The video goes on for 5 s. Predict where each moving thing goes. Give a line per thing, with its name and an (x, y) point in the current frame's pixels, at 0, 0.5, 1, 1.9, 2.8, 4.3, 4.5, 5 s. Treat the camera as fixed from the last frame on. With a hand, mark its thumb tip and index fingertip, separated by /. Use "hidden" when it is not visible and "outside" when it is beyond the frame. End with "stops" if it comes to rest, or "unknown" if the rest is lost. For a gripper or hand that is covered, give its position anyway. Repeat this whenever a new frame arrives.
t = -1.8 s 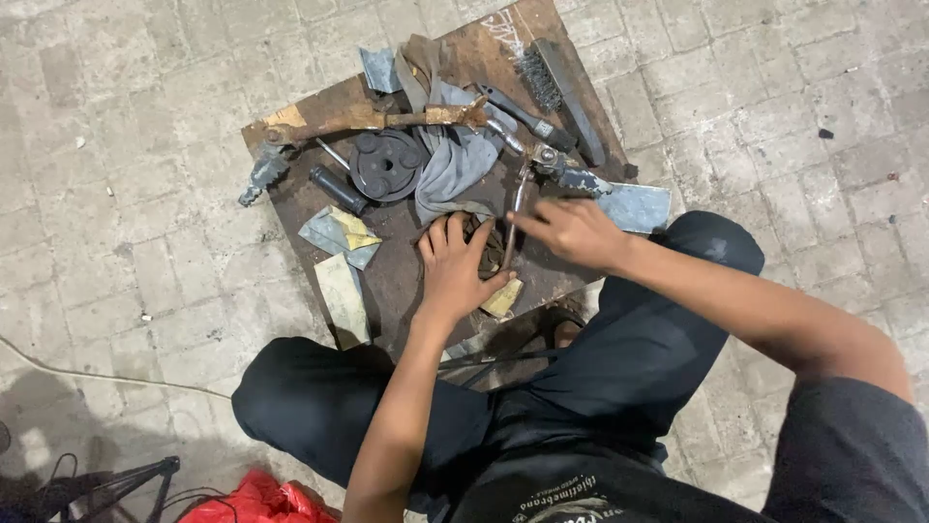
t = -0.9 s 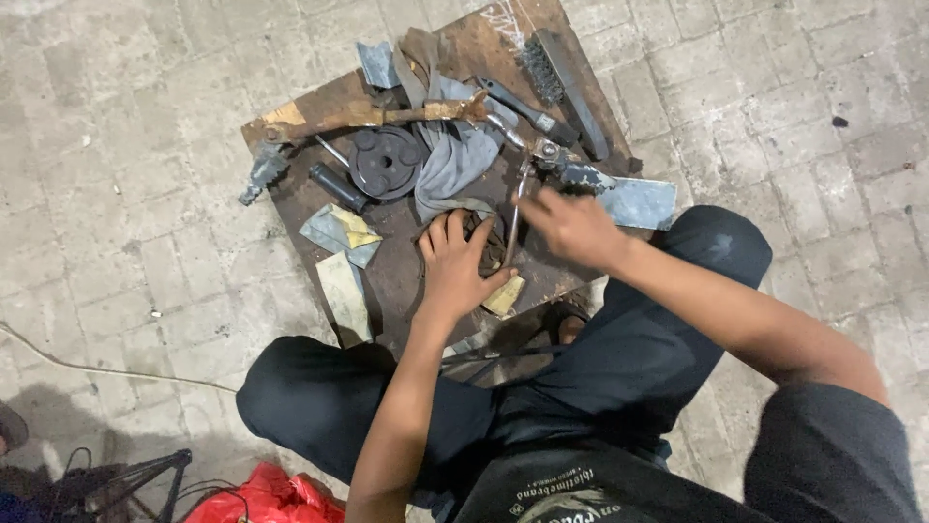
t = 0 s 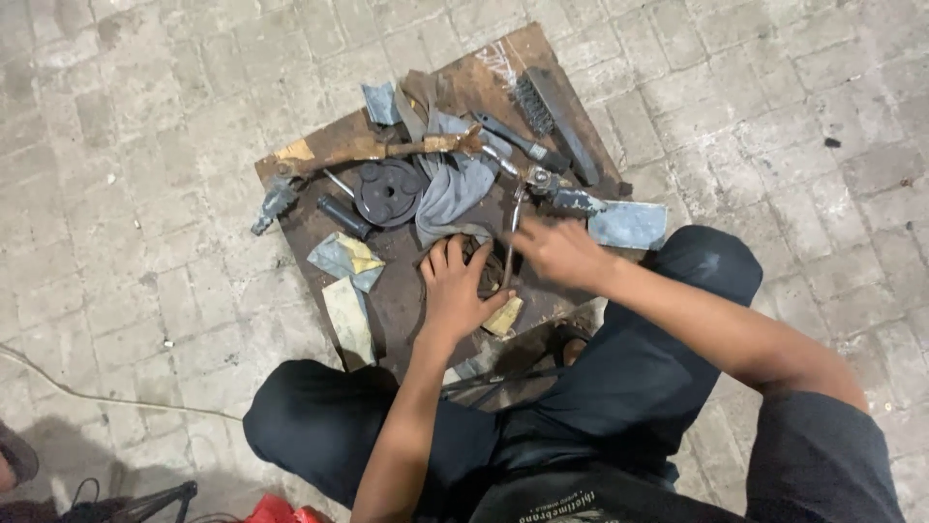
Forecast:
left hand: (511, 292)/(489, 247) (511, 293)/(491, 247) (509, 293)/(490, 247) (518, 276)/(509, 268) (450, 253)/(447, 232) (476, 260)/(488, 244) (467, 253)/(479, 241) (491, 257)/(494, 242)
right hand: (524, 243)/(516, 242) (524, 239)/(517, 238) (524, 253)/(512, 255) (526, 252)/(511, 251) (533, 231)/(525, 243) (510, 243)/(501, 259) (520, 235)/(518, 252) (510, 252)/(503, 260)

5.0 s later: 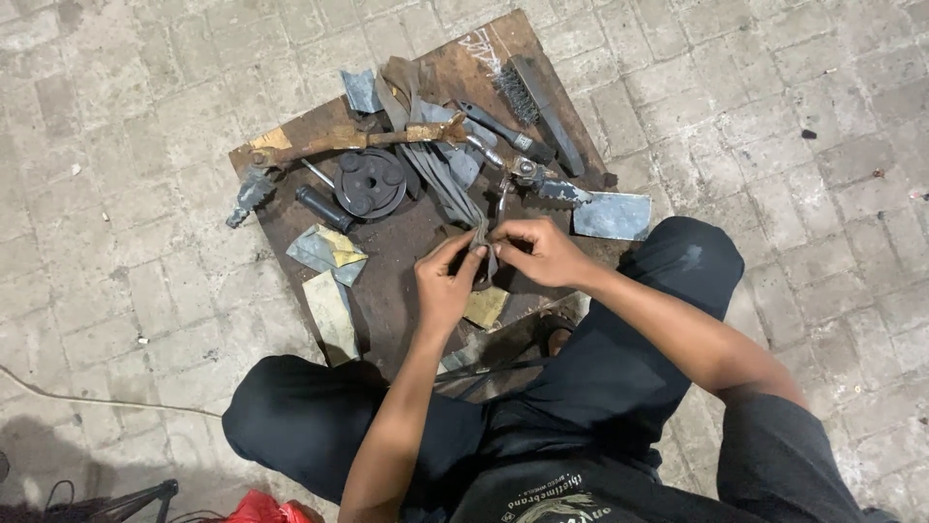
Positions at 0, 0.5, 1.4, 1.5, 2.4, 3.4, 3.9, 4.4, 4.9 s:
small brown sandpaper piece: (493, 240) (494, 237) hidden hidden hidden hidden (507, 203) (496, 222) (494, 226)
left hand: (478, 248)/(481, 232) (463, 247)/(474, 241) (480, 244)/(467, 269) (481, 241)/(468, 270) (476, 246)/(481, 244) (479, 250)/(476, 256) (453, 239)/(456, 243) (459, 240)/(462, 244) (460, 240)/(464, 245)
right hand: (497, 242)/(490, 251) (496, 240)/(491, 249) (494, 241)/(497, 250) (494, 240)/(498, 251) (494, 245)/(502, 248) (496, 243)/(499, 248) (511, 208)/(506, 200) (514, 227)/(500, 228) (507, 233)/(498, 234)

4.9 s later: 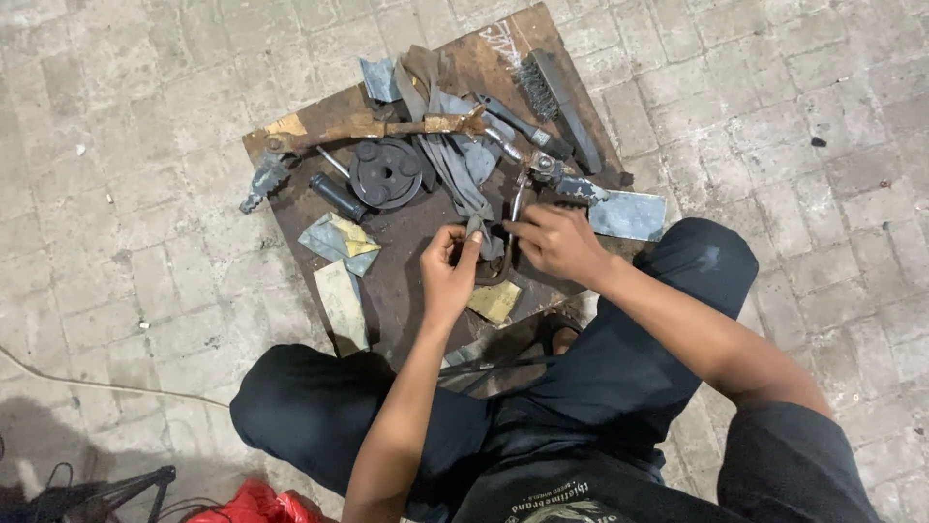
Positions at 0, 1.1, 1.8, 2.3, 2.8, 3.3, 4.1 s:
small brown sandpaper piece: (507, 224) (513, 225) (516, 232) (517, 221) (519, 194) (514, 226) (519, 229)
right hand: (520, 231)/(511, 232) (516, 225)/(537, 237) (515, 232)/(533, 247) (520, 221)/(534, 236) (517, 202)/(535, 220) (511, 233)/(529, 238) (516, 237)/(530, 239)

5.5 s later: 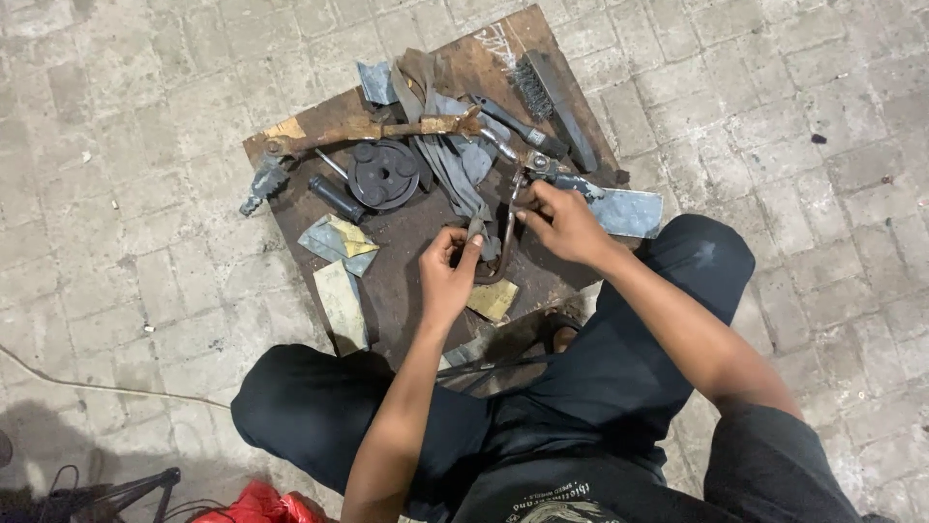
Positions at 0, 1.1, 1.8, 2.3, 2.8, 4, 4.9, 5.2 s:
small brown sandpaper piece: (523, 200) (521, 216) (519, 223) (521, 217) (518, 205) (515, 206) (570, 191) (565, 190)
rusty footpeg bar with brake lever: (453, 125) (453, 125) (453, 125) (453, 125) (453, 125) (453, 125) (446, 140) (439, 139)
left hand: (476, 238)/(476, 244) (474, 242)/(476, 247) (476, 243)/(476, 247) (476, 241)/(476, 245) (473, 240)/(477, 243) (475, 233)/(480, 229) (512, 235)/(517, 227) (508, 219)/(512, 215)
right hand: (518, 214)/(527, 210) (519, 229)/(527, 220) (516, 230)/(522, 232) (517, 225)/(521, 226) (513, 207)/(520, 210) (514, 212)/(521, 216) (574, 195)/(572, 199) (570, 196)/(569, 200)

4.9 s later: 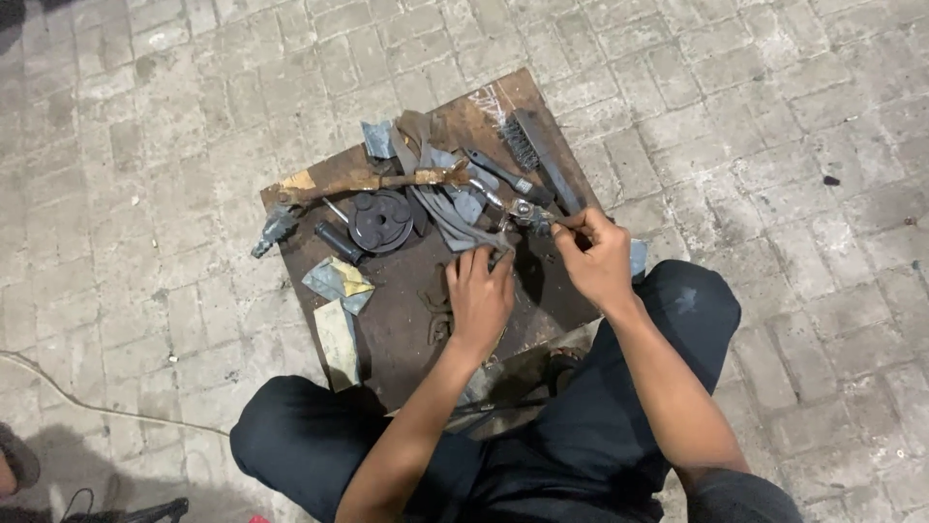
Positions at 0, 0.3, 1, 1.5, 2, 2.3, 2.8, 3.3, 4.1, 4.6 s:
small brown sandpaper piece: (560, 222) (556, 222) (532, 245) (513, 263) (508, 265) (508, 262) (501, 273) (502, 253) (504, 250) (504, 265)
left hand: (506, 264)/(511, 257) (503, 249)/(507, 245) (460, 280)/(460, 277) (473, 288)/(470, 276) (482, 298)/(478, 280) stops
right hand: (564, 226)/(562, 230) (560, 227)/(560, 231) (531, 250)/(539, 245) (507, 271)/(518, 270) (505, 271)/(512, 276) (500, 267)/(511, 273) (498, 273)/(505, 283) (495, 261)/(506, 264) (501, 254)/(508, 263) (491, 269)/(503, 276)

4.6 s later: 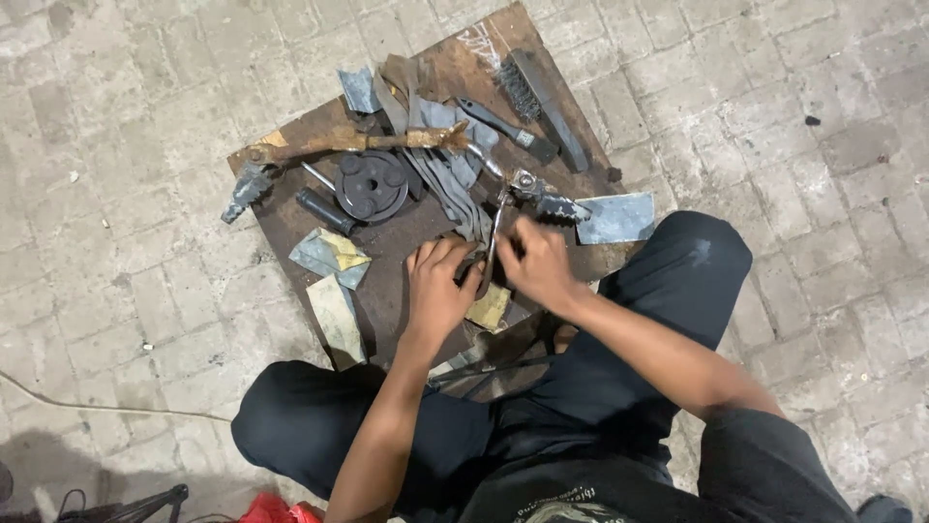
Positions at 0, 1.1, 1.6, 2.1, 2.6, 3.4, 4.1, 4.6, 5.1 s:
small brown sandpaper piece: (508, 230) (508, 224) (501, 212) (508, 235) (550, 187) (544, 190) (544, 185) (542, 188) (516, 212)
left hand: (480, 263)/(478, 247) (482, 262)/(480, 246) (480, 259)/(479, 244) (477, 258)/(477, 243) (493, 232)/(492, 230) (503, 235)/(498, 239) (495, 249)/(492, 257) (502, 227)/(496, 231) (469, 253)/(467, 255)
right hand: (494, 235)/(507, 242) (497, 229)/(509, 237) (497, 217)/(508, 223) (502, 240)/(510, 248) (549, 186)/(553, 192) (546, 188)/(553, 197) (543, 181)/(550, 190) (537, 185)/(547, 195) (514, 220)/(529, 225)

